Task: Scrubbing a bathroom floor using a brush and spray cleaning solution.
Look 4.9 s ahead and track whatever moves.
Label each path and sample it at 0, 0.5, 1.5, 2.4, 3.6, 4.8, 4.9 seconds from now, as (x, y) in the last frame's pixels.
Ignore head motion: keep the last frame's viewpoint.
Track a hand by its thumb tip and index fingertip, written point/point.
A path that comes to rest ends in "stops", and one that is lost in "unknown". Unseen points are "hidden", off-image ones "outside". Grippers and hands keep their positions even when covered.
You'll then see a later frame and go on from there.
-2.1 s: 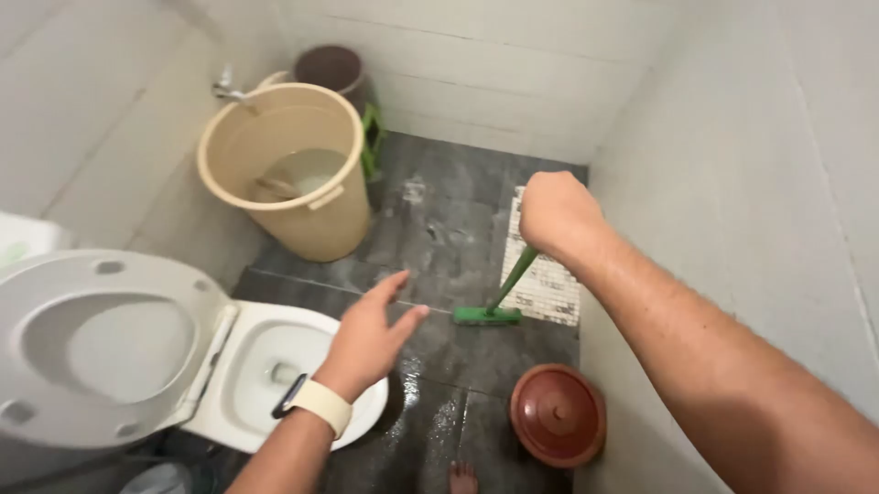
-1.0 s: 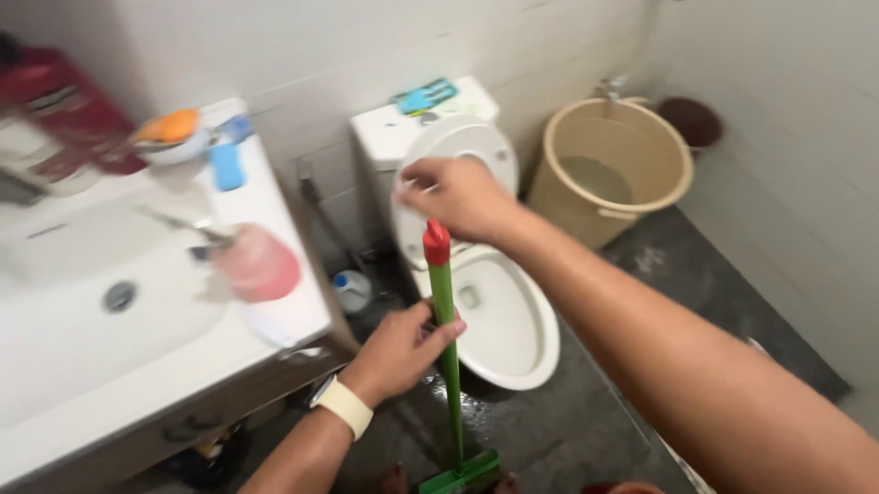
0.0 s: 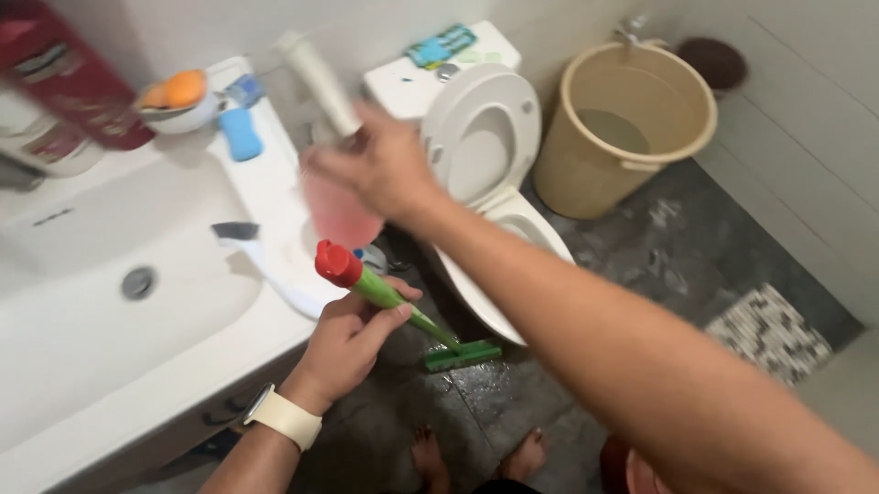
green long-handled floor brush with red cap: (409, 314) (518, 322) (620, 324) (668, 225) (664, 186) (718, 245) (714, 258)
spray bottle of pink cleaner: (338, 185) (681, 325) outside (730, 311) (701, 226) (746, 238) (748, 239)
left hand: (402, 311)/(409, 297) (516, 309)/(523, 303) (625, 304)/(621, 299) (661, 218)/(656, 212) (666, 186)/(651, 181) (720, 250)/(713, 245) (714, 263)/(709, 261)
right hand: (307, 155)/(328, 125) (691, 285)/(717, 248) (707, 459)/(708, 451) (730, 274)/(718, 256) (689, 195)/(686, 189) (727, 220)/(714, 218) (733, 225)/(720, 224)

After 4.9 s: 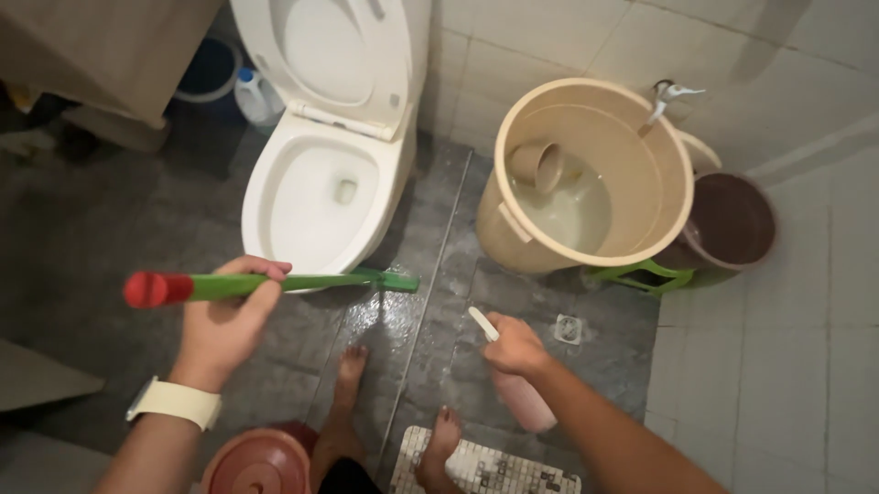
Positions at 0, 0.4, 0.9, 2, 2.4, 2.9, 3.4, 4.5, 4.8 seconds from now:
green long-handled floor brush with red cap: (291, 283) (247, 320) (279, 312) (336, 274) (328, 292) (257, 332) (244, 336) (49, 288) outside
spray bottle of pink cleaner: (516, 384) (514, 391) (504, 347) (507, 348) (520, 382) (523, 389) (518, 382) (206, 204) outside
left hand: (276, 283)/(281, 278) (235, 316)/(241, 313) (259, 310)/(265, 303) (328, 279)/(330, 269) (317, 299)/(320, 294) (242, 332)/(246, 327) (229, 333)/(234, 330) (2, 255)/(8, 245) outside
right hand: (489, 344)/(487, 334) (484, 361)/(481, 346) (484, 309)/(492, 288) (489, 307)/(500, 291) (490, 331)/(493, 325) (492, 359)/(482, 341) (490, 350)/(486, 335) (194, 189)/(236, 161) outside

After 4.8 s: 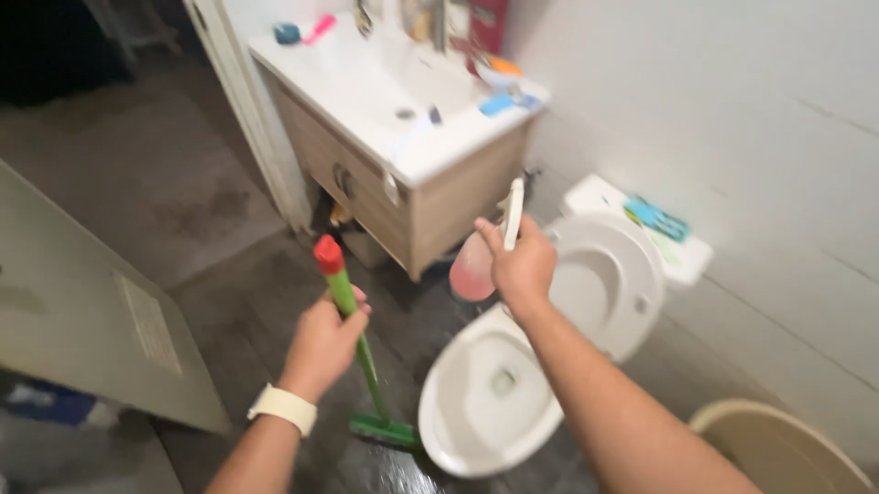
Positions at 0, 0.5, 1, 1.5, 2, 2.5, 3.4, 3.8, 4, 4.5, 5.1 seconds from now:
green long-handled floor brush with red cap: (360, 340) (326, 255) (335, 260) (358, 302) (481, 493) outside outside outside outside (611, 489) outside
spray bottle of pink cleaner: (479, 258) (425, 135) (423, 124) (418, 119) hidden hidden hidden hidden hidden hidden hidden
left hand: (365, 310)/(357, 300) (327, 234)/(324, 227) (341, 241)/(339, 236) (365, 278)/(361, 271) (493, 474)/(495, 453) outside outside outside outside outside outside
right hand: (477, 224)/(500, 231) (420, 99)/(446, 113) (416, 82)/(437, 87) (407, 172)/(411, 194) (549, 424)/(495, 448) outside outside outside outside outside outside

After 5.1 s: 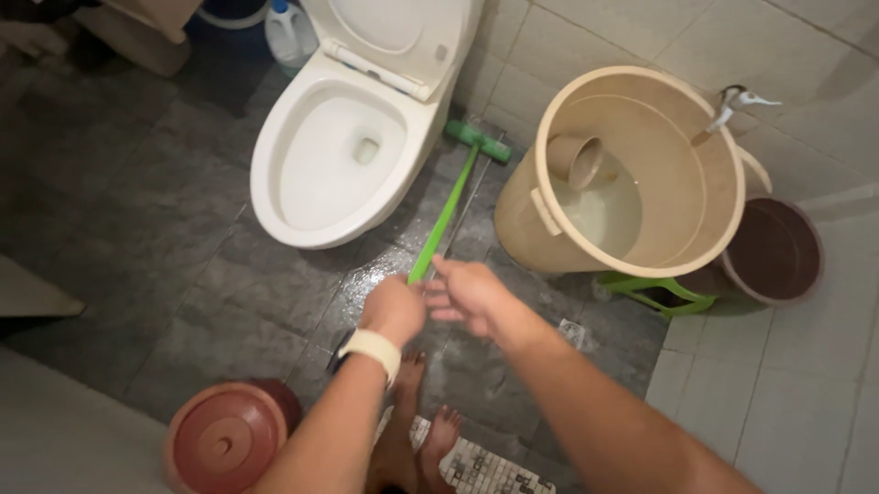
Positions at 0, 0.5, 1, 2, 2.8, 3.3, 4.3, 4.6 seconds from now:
green long-handled floor brush with red cap: (442, 222) (426, 224) (354, 293) (381, 270) (380, 274) (411, 232) (355, 282) (333, 328)
left hand: (418, 283)/(412, 290) (398, 279)/(387, 287) (294, 361)/(289, 361) (319, 337)/(309, 345) (314, 343)/(300, 358) (364, 287)/(355, 292) (285, 345)/(264, 367) (256, 406)/(228, 438)
right hand: (438, 258)/(427, 271) (428, 280)/(427, 291) (453, 257)/(453, 269) (443, 264)/(441, 272) (468, 265)/(461, 271) (504, 282)/(498, 292) (464, 309)/(460, 320) (422, 309)/(419, 321)

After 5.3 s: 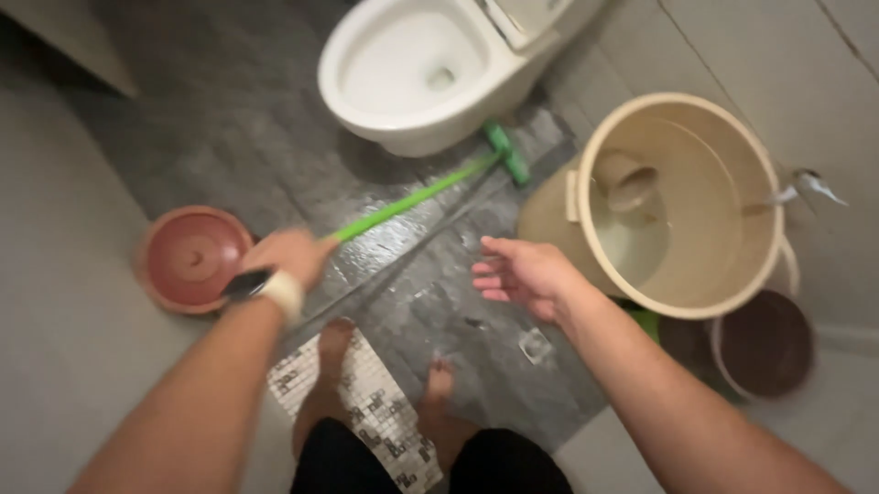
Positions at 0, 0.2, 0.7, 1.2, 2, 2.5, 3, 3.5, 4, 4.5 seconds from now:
green long-handled floor brush with red cap: (402, 204) (328, 251) (427, 191) (393, 197) (476, 161) (417, 187) (504, 165) (443, 210) (417, 238) (479, 197)
left hand: (337, 241)/(309, 254) (223, 312)/(182, 344) (375, 226)/(346, 238) (315, 237)/(276, 264) (431, 206)/(408, 214) (363, 212)/(329, 239) (467, 201)/(455, 228) (356, 152)/(344, 182) (336, 160)/(334, 180) (331, 164)/(329, 182)
right hand: (486, 242)/(477, 255) (430, 247)/(424, 257) (451, 257)/(445, 268) (452, 232)/(448, 244) (549, 207)/(541, 217) (473, 222)/(467, 234) (468, 193)/(447, 204) (368, 274)/(360, 274) (443, 212)/(439, 216) (426, 273)/(424, 279)

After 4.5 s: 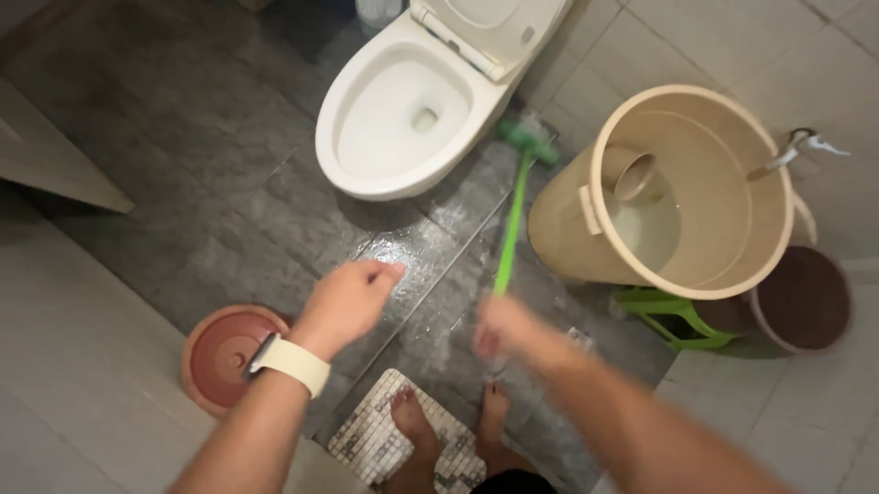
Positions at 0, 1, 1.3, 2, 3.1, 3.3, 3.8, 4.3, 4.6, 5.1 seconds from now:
green long-handled floor brush with red cap: (512, 233) (577, 229) (599, 223) (601, 200) (588, 224) (605, 250) (593, 321) (601, 355) (571, 328) (595, 328)
left hand: (399, 265)/(393, 275) (425, 271)/(416, 279) (443, 286)/(430, 291) (525, 277)/(507, 266) (535, 242)/(516, 237) (502, 273)/(490, 270) (501, 328)/(488, 333) (509, 373)/(502, 370) (525, 379)/(520, 380) (535, 389)/(525, 387)
right hand: (480, 317)/(481, 324) (633, 300)/(642, 292) (666, 268)/(694, 258) (706, 199)/(721, 184) (665, 226)/(692, 217) (718, 269)/(744, 263) (701, 386)/(728, 397) (700, 441)/(721, 448) (641, 400)/(656, 411) (661, 404)/(672, 410)

